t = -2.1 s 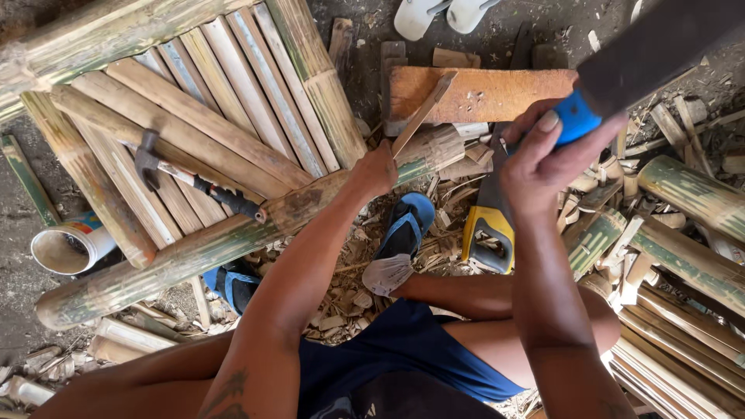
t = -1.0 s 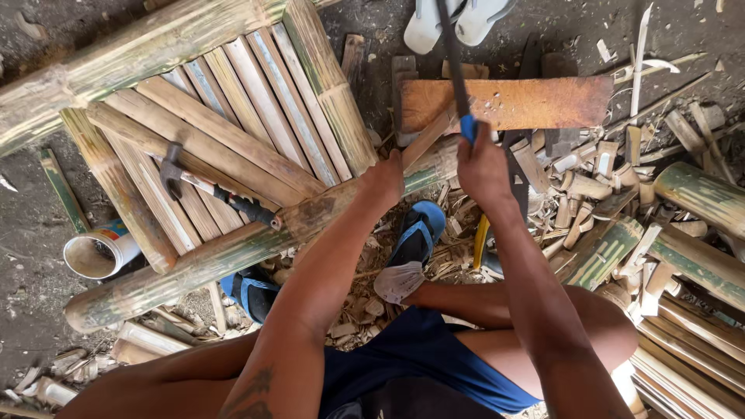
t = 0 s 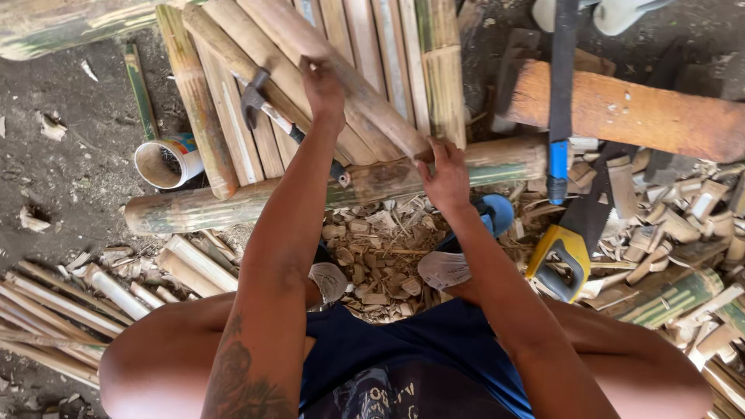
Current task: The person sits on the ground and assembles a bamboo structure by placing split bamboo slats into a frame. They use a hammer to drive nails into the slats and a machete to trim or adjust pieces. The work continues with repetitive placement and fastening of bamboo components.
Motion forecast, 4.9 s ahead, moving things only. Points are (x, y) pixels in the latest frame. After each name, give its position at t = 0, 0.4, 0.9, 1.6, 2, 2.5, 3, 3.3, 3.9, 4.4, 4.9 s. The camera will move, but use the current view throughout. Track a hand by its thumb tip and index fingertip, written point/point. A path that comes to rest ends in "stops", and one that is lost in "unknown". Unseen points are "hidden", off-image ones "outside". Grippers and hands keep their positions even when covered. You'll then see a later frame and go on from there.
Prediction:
claw hammer: (289, 126) (289, 126) (289, 126) (270, 134) (262, 139) (286, 142) (459, 181) (470, 188) (448, 178) (460, 173) (462, 173)
brownish bamboo slat: (343, 79) (370, 82) (381, 89) (377, 77) stops
left hand: (329, 67)/(309, 55) (371, 106)/(365, 60) (370, 101)/(365, 53) (186, 136)/(185, 132) (183, 169)/(184, 166) (173, 161)/(176, 148) (402, 146)/(405, 140) (431, 166)/(433, 161) (423, 170)/(428, 162) (424, 165)/(429, 137) (416, 173)/(428, 130)
right hand: (420, 164)/(430, 138) (420, 158)/(429, 136) (420, 156)/(429, 136) (299, 172)/(302, 152) (295, 174)/(302, 160) (314, 171)/(324, 164) (470, 207)/(479, 184) (483, 216)/(489, 177) (463, 209)/(457, 167) (464, 201)/(461, 163) (469, 202)/(472, 166)

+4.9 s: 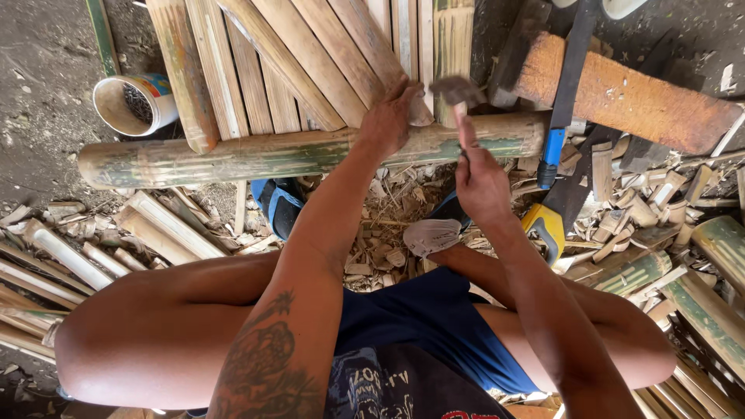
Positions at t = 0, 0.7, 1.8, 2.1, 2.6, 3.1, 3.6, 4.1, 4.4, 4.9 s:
claw hammer: (464, 126) (428, 125) (280, 98) (284, 97) outside outside outside outside outside outside
left hand: (403, 129)/(419, 81) (372, 111)/(392, 74) (144, 108)/(151, 108) (127, 113)/(124, 99) outside outside outside unknown
right hand: (461, 160)/(469, 120) (430, 154)/(428, 118) (257, 126)/(257, 108) (260, 123)/(261, 106) outside outside outside outside outside outside

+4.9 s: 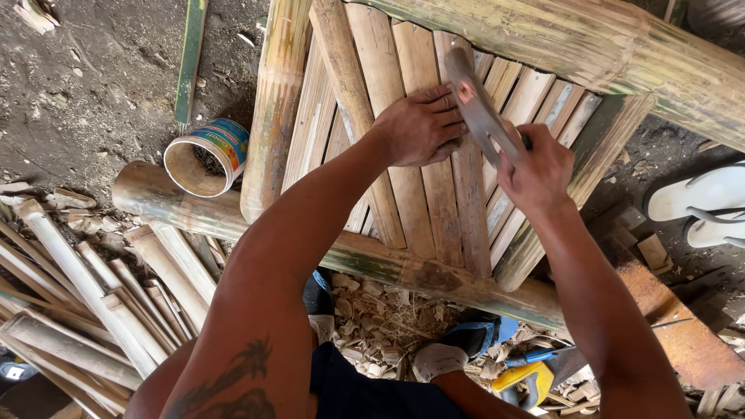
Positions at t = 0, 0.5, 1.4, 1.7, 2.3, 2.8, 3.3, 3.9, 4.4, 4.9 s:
claw hammer: (495, 122) (496, 96) (473, 172) (418, 219) (419, 204) stops
pale yellow bamboo slat: (175, 285) (175, 285) (175, 285) (175, 285) (175, 285) (159, 374) (179, 253) (367, 192) (444, 205) (584, 240)
left hand: (459, 149)/(473, 119) (462, 150)/(485, 113) (358, 143)/(389, 129) (202, 237)/(202, 213) (189, 349)/(170, 338) (165, 329)/(166, 328) (110, 296)/(128, 279) (358, 191)/(330, 163) (493, 201)/(487, 162) (629, 299)/(652, 290)
right hand: (501, 131)/(498, 107) (503, 130)/(503, 95) (465, 231)/(475, 223) (377, 289)/(375, 275) (186, 401)/(171, 385) (230, 389)/(221, 368) outside (406, 279)/(406, 259) (542, 311)/(548, 307) (577, 342)/(593, 345)

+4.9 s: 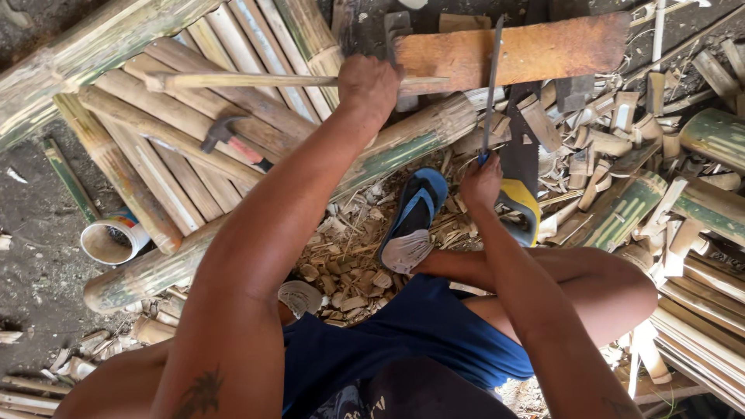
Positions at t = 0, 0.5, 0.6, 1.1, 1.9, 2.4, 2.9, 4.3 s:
machete with blue handle: (492, 87) (463, 61) (434, 63) (428, 60) (484, 51) (484, 44) (430, 55) (271, 137)
pale yellow bamboo slat: (297, 81) (297, 53) (303, 69) (301, 84) (293, 82) (287, 89) (286, 85) (180, 168)
left hand: (375, 88)/(395, 69) (375, 94)/(376, 83) (378, 100)/(378, 90) (378, 108)/(377, 96) (374, 106)/(376, 97) (372, 106)/(371, 93) (381, 103)/(380, 93) (175, 166)/(184, 154)
right hand: (474, 160)/(492, 152) (460, 113)/(474, 104) (447, 118)/(462, 108) (443, 119)/(456, 108) (461, 120)/(475, 109) (458, 115)/(468, 107) (446, 121)/(461, 112) (306, 202)/(314, 192)

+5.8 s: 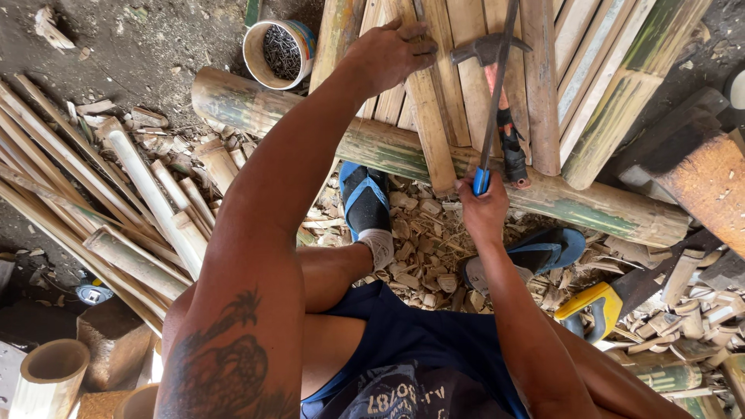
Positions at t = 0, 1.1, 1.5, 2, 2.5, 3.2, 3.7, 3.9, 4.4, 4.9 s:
machete with blue handle: (497, 87) (517, 183) (518, 181) (513, 178) (615, 220) outside outside outside outside outside
pale yellow bamboo slat: (419, 76) (417, 79) (416, 81) (418, 84) (434, 80) (623, 207) (625, 205) (635, 201) (621, 206) (622, 203)
left hand: (405, 72)/(430, 59) (401, 81)/(431, 60) (400, 86)/(430, 61) (403, 84)/(431, 66) (420, 74)/(450, 61) (616, 222)/(613, 203) (610, 220)/(610, 199) (610, 214)/(616, 195) stops
right hand: (459, 182)/(473, 177) (538, 201)/(552, 199) (538, 199)/(553, 196) (527, 192)/(539, 185) (626, 241)/(640, 233) (714, 273)/(741, 267) (672, 224)/(691, 225) (703, 239)/(725, 238) (664, 225)/(687, 226) outside

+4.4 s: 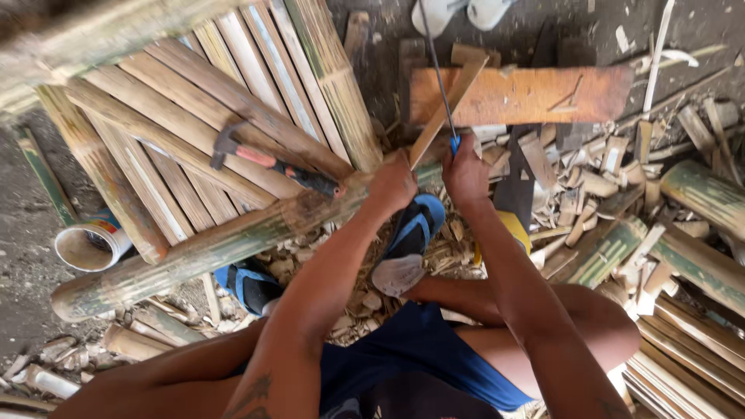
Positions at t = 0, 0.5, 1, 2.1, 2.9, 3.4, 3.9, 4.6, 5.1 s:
machete with blue handle: (439, 76) (628, 65) (457, 57) (459, 106) stops
claw hammer: (274, 164) (274, 164) (274, 164) (274, 164) (274, 164) (274, 164) (274, 164) (250, 196) (226, 214)
pale yellow bamboo slat: (417, 154) (416, 151) (417, 141) (165, 181) (170, 174) (172, 175) (174, 176) (137, 183) (137, 183)
left hand: (413, 168)/(403, 146) (414, 163)/(406, 148) (408, 158)/(404, 137) (202, 195)/(225, 176) (210, 184)/(226, 169) (210, 182)/(225, 165) (213, 181)/(226, 164) (137, 207)/(141, 200) (127, 239)/(129, 239)
right hand: (448, 145)/(461, 134) (513, 140)/(530, 128) (456, 130)/(474, 117) (272, 206)/(268, 187) (260, 204)/(261, 197) (261, 201)/(261, 196) (261, 202)/(260, 196) (247, 206)/(251, 193) (225, 226)/(229, 215)

